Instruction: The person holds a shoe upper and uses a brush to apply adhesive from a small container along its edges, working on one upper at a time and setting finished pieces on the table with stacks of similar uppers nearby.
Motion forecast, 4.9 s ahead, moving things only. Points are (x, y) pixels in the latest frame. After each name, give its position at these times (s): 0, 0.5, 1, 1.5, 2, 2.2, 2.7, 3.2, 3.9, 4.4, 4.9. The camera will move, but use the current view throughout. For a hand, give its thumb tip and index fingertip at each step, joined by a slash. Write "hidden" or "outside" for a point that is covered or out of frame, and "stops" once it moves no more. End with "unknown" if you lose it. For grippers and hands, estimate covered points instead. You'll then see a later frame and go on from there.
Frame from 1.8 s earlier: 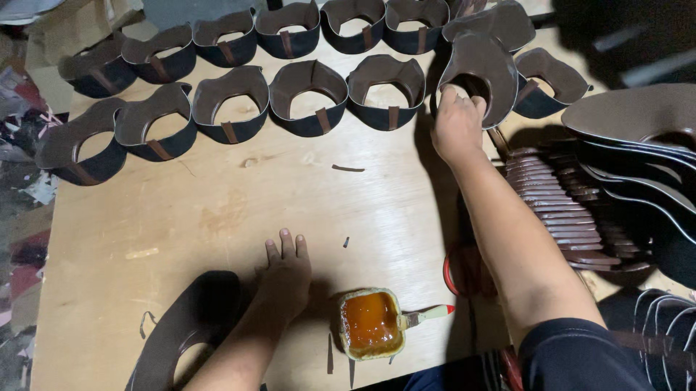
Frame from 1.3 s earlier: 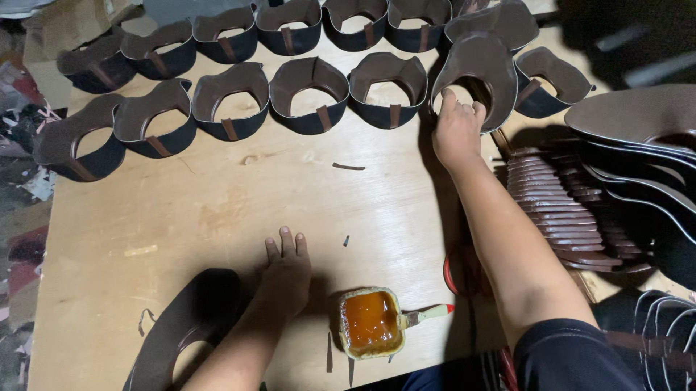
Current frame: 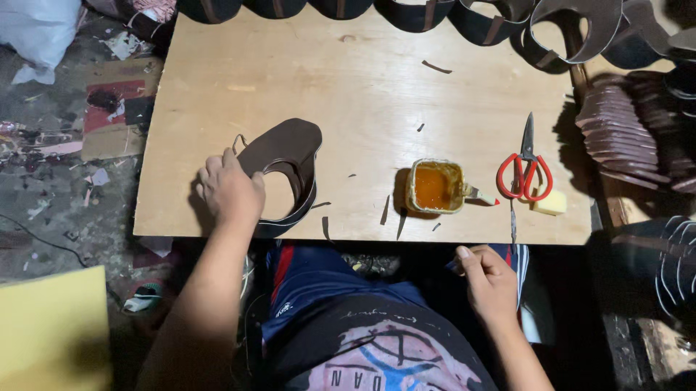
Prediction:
brown and black shoe upper: (278, 174) (286, 171) (369, 155) (387, 164) (398, 157) (380, 174) (387, 159) (355, 198) (361, 199) (362, 194) (385, 204)
glue brush with red-tipped handle: (475, 195) (475, 195) (475, 195) (475, 195) (475, 195) (475, 195) (475, 195) (475, 203) (457, 184) (491, 209) (486, 197)
left hand: (261, 174)/(230, 151) (271, 163)/(261, 154) (323, 172)/(318, 161) (331, 190)/(347, 170) (328, 166)/(328, 182) (318, 168)/(322, 197) (383, 222)/(373, 193) (356, 195)/(368, 181) (362, 203)/(376, 190) (365, 202)/(379, 181) (385, 220)/(402, 198)
right hand: (463, 252)/(462, 270) (414, 243)/(415, 235) (408, 169)/(398, 160) (425, 196)/(422, 182) (473, 175)/(439, 175) (473, 175)/(431, 171) (419, 174)/(408, 156) (496, 199)/(472, 211) (446, 192)/(449, 180) (470, 213)/(469, 211) (457, 203)/(463, 188)

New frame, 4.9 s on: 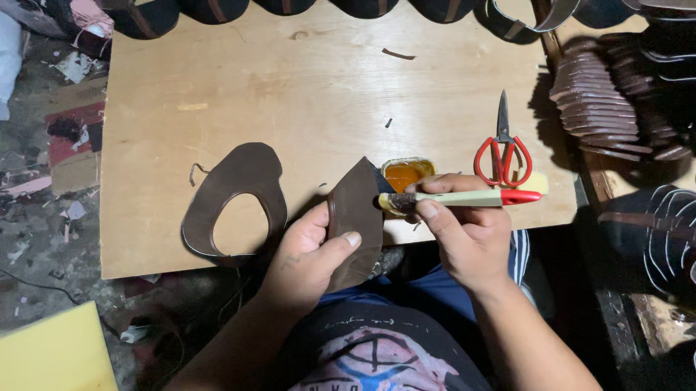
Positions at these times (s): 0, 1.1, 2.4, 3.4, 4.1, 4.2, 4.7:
brown and black shoe upper: (356, 217) (353, 220) (341, 230) (342, 216) (333, 211) (339, 214) (327, 208)
glue brush with red-tipped handle: (459, 199) (454, 210) (429, 239) (434, 235) (438, 237) (425, 236) (435, 241)
left hand: (355, 238)/(371, 211) (360, 240)/(372, 208) (349, 232)/(352, 186) (351, 245)/(323, 172) (353, 262)/(339, 181) (354, 267)/(342, 183) (340, 252)/(332, 182)
right hand: (428, 211)/(432, 194) (415, 220)/(421, 203) (399, 248)/(403, 233) (399, 242)/(404, 233) (398, 239)/(402, 230) (391, 239)/(395, 229) (399, 248)/(400, 238)

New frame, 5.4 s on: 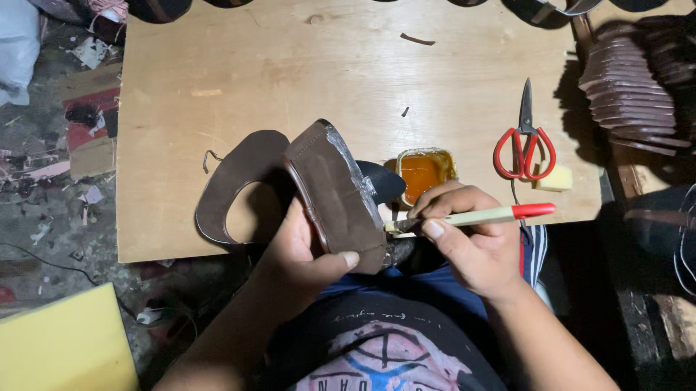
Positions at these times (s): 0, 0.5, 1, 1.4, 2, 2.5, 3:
brown and black shoe upper: (337, 198) (332, 200) (322, 216) (333, 216) (352, 215) stops
glue brush with red-tipped handle: (470, 218) (454, 234) (448, 168) (462, 193) (472, 200) (473, 204) (463, 219)
left hand: (348, 260)/(345, 188) (339, 237)/(340, 188) (319, 218)/(322, 183) (334, 223)/(342, 191) (358, 245)/(372, 213) (359, 243)/(372, 212) (362, 241)/(368, 186)
right hand: (428, 227)/(431, 216) (421, 242)/(423, 228) (433, 174)/(439, 165) (450, 199)/(453, 192) (439, 215)/(444, 198) (433, 220)/(438, 208) (427, 231)/(433, 217)

